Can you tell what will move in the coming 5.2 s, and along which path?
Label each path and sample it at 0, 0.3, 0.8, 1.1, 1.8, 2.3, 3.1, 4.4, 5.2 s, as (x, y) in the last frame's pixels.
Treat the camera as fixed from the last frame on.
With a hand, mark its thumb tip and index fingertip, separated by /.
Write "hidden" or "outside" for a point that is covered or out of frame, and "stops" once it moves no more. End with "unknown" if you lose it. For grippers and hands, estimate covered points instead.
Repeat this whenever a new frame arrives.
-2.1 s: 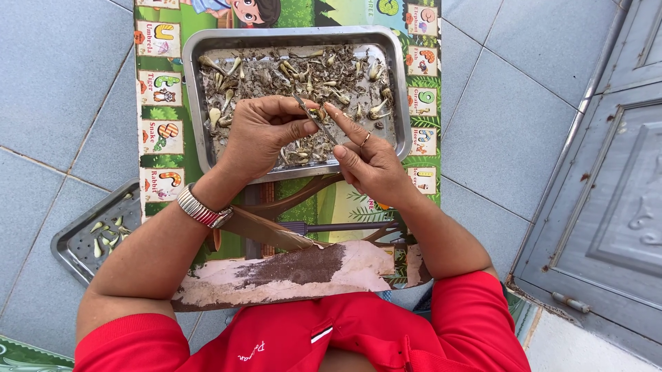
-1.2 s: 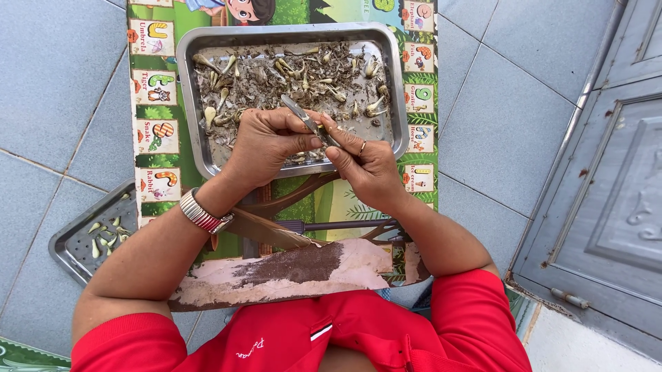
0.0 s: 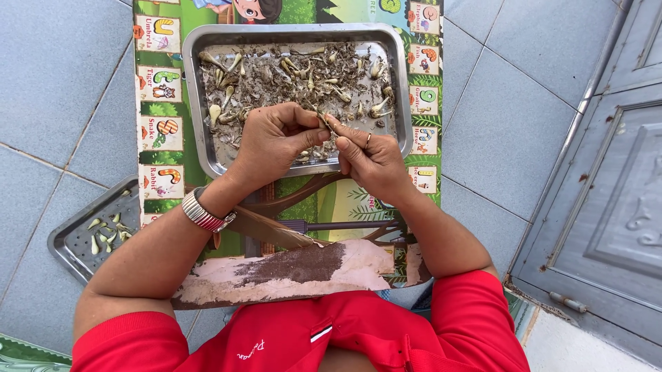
small knife with orange handle: (336, 137) (339, 127) (345, 128) (349, 128) (341, 131) stops
left hand: (326, 136)/(317, 127) (324, 125)/(319, 117) (320, 123)/(318, 115) (320, 119)/(322, 98) (324, 125)/(321, 103) (324, 126)/(321, 96) (325, 127)/(324, 99) (322, 122)/(324, 98) (320, 122)/(321, 98)
right hand: (339, 139)/(327, 121) (348, 134)/(332, 116) (352, 132)/(336, 110) (355, 127)/(340, 98) (346, 132)/(335, 101) (337, 140)/(328, 105) (342, 135)/(328, 108) (342, 136)/(330, 105) (337, 138)/(326, 108)

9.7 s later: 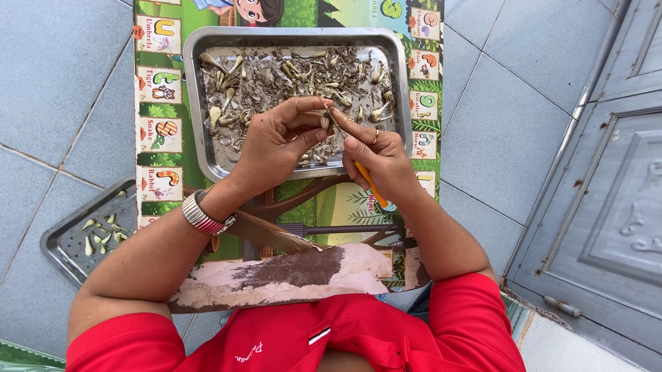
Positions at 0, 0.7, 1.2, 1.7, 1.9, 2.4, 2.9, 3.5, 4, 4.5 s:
left hand: (329, 133)/(330, 101) (325, 130)/(325, 100) (328, 133)/(327, 113) (326, 128)/(326, 106) (327, 128)/(329, 105) (324, 128)/(325, 108) (326, 129)/(325, 108) (323, 128)/(324, 110) stops

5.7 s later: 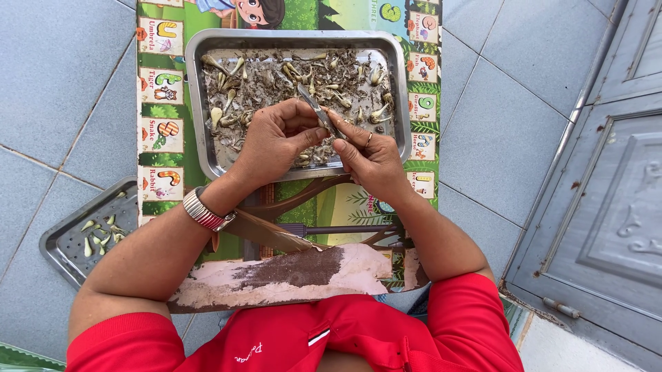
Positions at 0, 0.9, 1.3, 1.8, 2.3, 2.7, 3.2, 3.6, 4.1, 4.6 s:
small knife with orange handle: (334, 136) (339, 138) (342, 139) (343, 139) (346, 138) (344, 139) (375, 126) (336, 141) (341, 141) (348, 136)
left hand: (328, 130)/(326, 116) (328, 131)/(324, 113) (326, 131)/(322, 113) (325, 133)/(323, 112) (324, 131)/(323, 108) (325, 134)/(323, 104) (326, 127)/(321, 103) (320, 125)/(322, 115) (323, 132)/(314, 125) (322, 129)/(315, 121)
right hand: (336, 143)/(330, 116) (341, 142)/(332, 116) (343, 143)/(333, 112) (344, 144)/(336, 116) (351, 138)/(336, 115) (349, 142)/(337, 116) (382, 123)/(375, 93) (336, 147)/(335, 105) (344, 142)/(337, 104) (351, 135)/(340, 106)

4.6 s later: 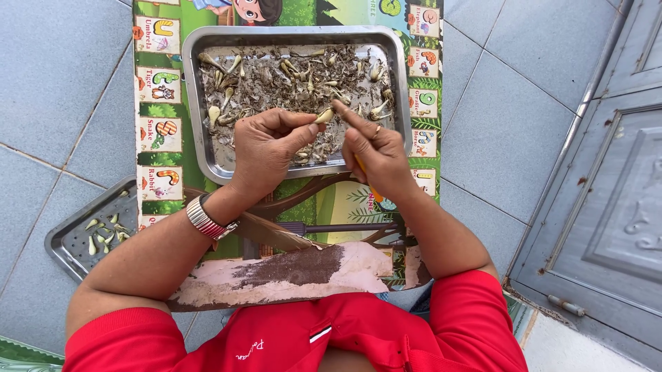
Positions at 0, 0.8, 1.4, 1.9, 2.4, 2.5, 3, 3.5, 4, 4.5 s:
small knife with orange handle: (346, 133) (348, 135) (335, 142) (332, 139) (354, 131) (350, 135) (336, 138) (339, 138) (338, 139) (349, 135)
right hand: (350, 132)/(338, 102) (352, 132)/(339, 103) (338, 147)/(337, 102) (337, 144)/(333, 105) (356, 131)/(347, 100) (352, 135)/(343, 102) (340, 142)/(333, 108) (343, 142)/(336, 108) (341, 142)/(337, 102) (351, 131)/(337, 105)

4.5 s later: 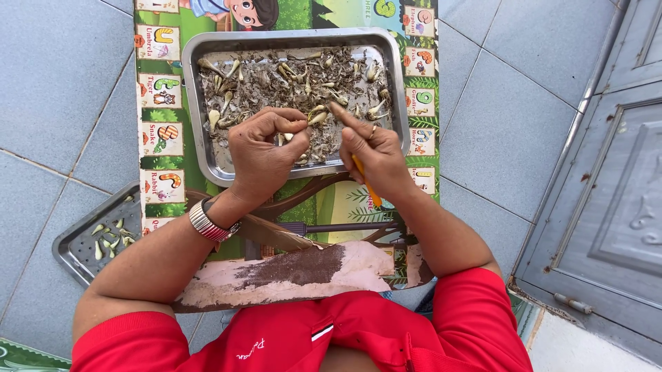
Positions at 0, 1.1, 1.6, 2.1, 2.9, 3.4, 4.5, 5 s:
small knife with orange handle: (345, 134) (351, 127) (346, 131) (353, 132) (343, 135) (345, 134) (332, 143) (333, 142)
left hand: (312, 126)/(305, 128) (312, 126)/(306, 123) (314, 122)/(305, 118) (314, 120)/(313, 115) (313, 118)/(317, 124) (309, 120)/(315, 125) stops
right hand: (347, 130)/(333, 105) (356, 124)/(342, 99) (348, 130)/(343, 91) (354, 128)/(342, 98) (346, 135)/(337, 102) (349, 131)/(347, 91) (334, 143)/(331, 102) (336, 143)/(330, 103)

